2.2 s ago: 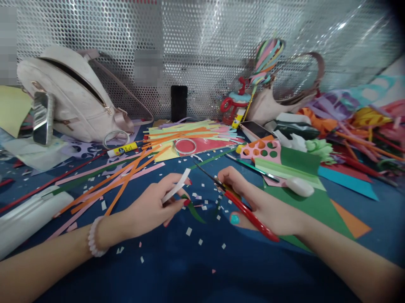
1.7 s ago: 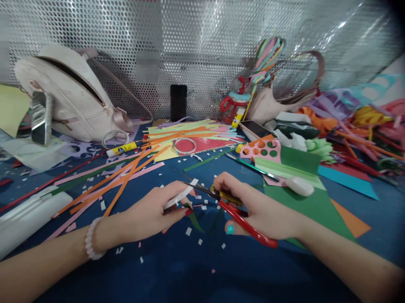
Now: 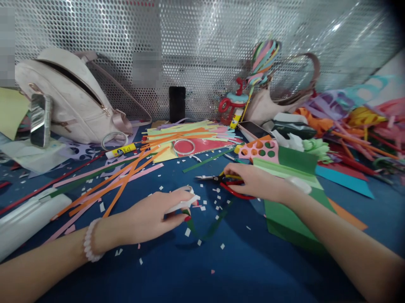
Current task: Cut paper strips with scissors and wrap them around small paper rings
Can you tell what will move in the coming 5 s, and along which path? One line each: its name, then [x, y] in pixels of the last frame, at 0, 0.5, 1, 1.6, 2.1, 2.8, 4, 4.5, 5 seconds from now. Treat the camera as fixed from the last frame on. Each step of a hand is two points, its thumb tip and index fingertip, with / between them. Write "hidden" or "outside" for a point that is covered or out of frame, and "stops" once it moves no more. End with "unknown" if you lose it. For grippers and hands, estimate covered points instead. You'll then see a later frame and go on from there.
red and yellow handled scissors: [225, 179] [212, 179] stops
white tape roll: [178, 206] [175, 196] [173, 193] [174, 194] [172, 192] [173, 197] [173, 197] [139, 158] [107, 133]
dark green paper strip: [208, 235] [209, 223] [203, 224] [203, 224] [202, 222] [200, 224] [195, 212] [185, 192] [151, 170]
left hand: [187, 214]/[193, 204] [189, 210]/[188, 193] [187, 209]/[187, 188] [187, 209]/[188, 188] [186, 207]/[187, 186] [182, 214]/[186, 188] [181, 206]/[190, 186] [153, 167]/[153, 155] [110, 140]/[105, 136]
right hand: [231, 184]/[226, 178] [207, 178]/[200, 177] [207, 176]/[202, 176] [207, 176]/[204, 178] [204, 176]/[204, 178] [191, 206]/[189, 212] [196, 204]/[188, 209] [205, 200]/[206, 206] [205, 206]/[200, 212]

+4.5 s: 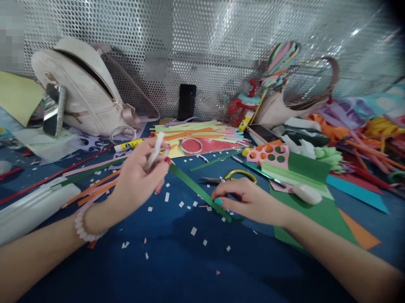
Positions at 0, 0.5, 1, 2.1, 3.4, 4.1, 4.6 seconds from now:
white tape roll: [154, 154] [120, 127] hidden [162, 160] [162, 160] [177, 183] [177, 183]
dark green paper strip: [199, 191] [165, 166] [135, 160] stops
dark green paper strip: [212, 162] [212, 162] [212, 162] [198, 165] [174, 182] [161, 241] [157, 241]
left hand: [167, 164]/[168, 152] [123, 134]/[118, 129] [118, 134]/[112, 140] [169, 165]/[173, 159] [175, 162]/[174, 154] [184, 189]/[192, 185] [184, 187]/[196, 171]
right hand: [216, 201]/[216, 207] [215, 207]/[209, 213] [222, 183]/[217, 186] [214, 165]/[205, 165] [186, 198]/[171, 198] [196, 172]/[189, 166] [207, 163]/[202, 171]

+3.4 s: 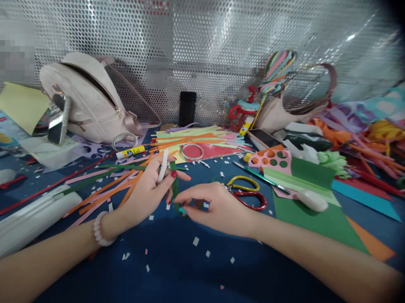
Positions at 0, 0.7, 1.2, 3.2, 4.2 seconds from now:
white tape roll: [163, 169] [178, 192] [178, 191] [179, 189] [185, 201]
dark green paper strip: [175, 190] [159, 256] [156, 256] [164, 252] [160, 258]
left hand: [176, 171]/[175, 163] [185, 198]/[194, 193] [185, 196]/[197, 179] [186, 196]/[198, 185] [190, 208]/[207, 200]
right hand: [187, 208]/[172, 208] [197, 181]/[190, 175] [208, 173]/[203, 181] unknown

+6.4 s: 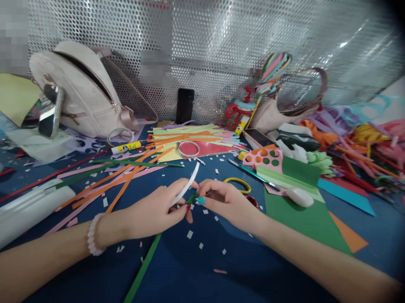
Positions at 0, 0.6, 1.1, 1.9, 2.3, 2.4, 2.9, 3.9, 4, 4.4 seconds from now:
red and yellow handled scissors: [234, 189] [234, 189] [234, 189] [234, 189] [225, 192] [224, 192] [232, 184] [232, 188] stops
white tape roll: [182, 193] [184, 197] [187, 199] [181, 190] [182, 193] [180, 192] [179, 194] [181, 203] stops
dark green paper strip: [152, 251] [146, 257] [126, 258] [131, 252] [132, 250] [131, 250] [131, 250] [124, 252] stops
left hand: [186, 207]/[200, 187] [187, 211]/[202, 190] [190, 214]/[203, 199] [189, 203]/[197, 189] [189, 204]/[197, 191] [188, 202]/[196, 189] [185, 206]/[196, 193] [187, 216]/[203, 201] stops
right hand: [200, 199]/[202, 200] [196, 202]/[202, 201] [195, 203]/[206, 196] [218, 179]/[212, 175] [245, 198]/[232, 192] [243, 198]/[232, 192] [245, 201]/[227, 192] unknown

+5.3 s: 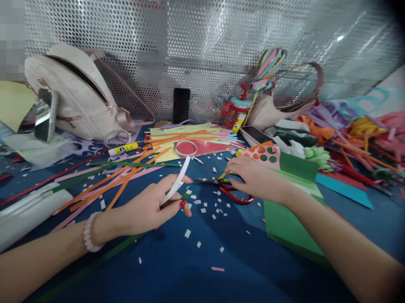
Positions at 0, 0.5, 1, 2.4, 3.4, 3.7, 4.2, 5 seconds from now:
white tape roll: [172, 190] [178, 197] [174, 193] [174, 191] [153, 165] [157, 170] [180, 197] [181, 198]
dark green paper strip: [117, 250] [159, 242] [204, 196] [196, 203] [195, 211] [194, 239] [219, 234] [184, 261]
left hand: [181, 201]/[190, 184] [185, 211]/[196, 192] [184, 209]/[193, 195] [183, 207]/[191, 186] [168, 172]/[168, 159] [173, 178]/[172, 165] [184, 210]/[187, 198] [183, 213]/[186, 203]
right hand: [229, 182]/[225, 181] [227, 178]/[225, 179] [248, 161]/[249, 161] [203, 199]/[203, 191] [200, 208]/[199, 208] [194, 219]/[191, 224] [199, 193]/[200, 194] [192, 204]/[194, 205]

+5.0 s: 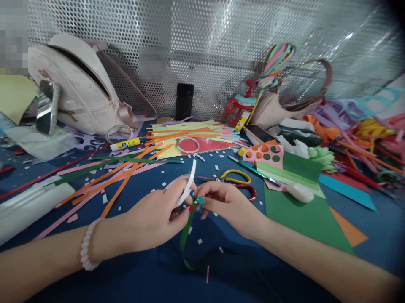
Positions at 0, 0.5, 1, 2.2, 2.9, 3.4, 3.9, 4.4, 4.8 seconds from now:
white tape roll: [184, 194] [182, 194] [183, 195] [180, 194] [153, 152] [140, 132] [160, 157] [158, 154] [161, 153]
dark green paper strip: [186, 257] [184, 261] [182, 258] [205, 242] [178, 198] [164, 175] stops
orange paper strip: hidden hidden hidden hidden hidden hidden [166, 133] [165, 128] [176, 172]
left hand: [186, 209]/[189, 200] [187, 209]/[193, 197] [187, 206]/[196, 194] [192, 207]/[194, 191] unknown
right hand: [196, 200]/[197, 201] [198, 205]/[200, 205] [201, 204]/[203, 210] [213, 181]/[214, 184] [209, 173]/[210, 173] [207, 169]/[203, 169] [176, 135]/[176, 130] [184, 128]/[181, 125] [197, 183]/[188, 180]

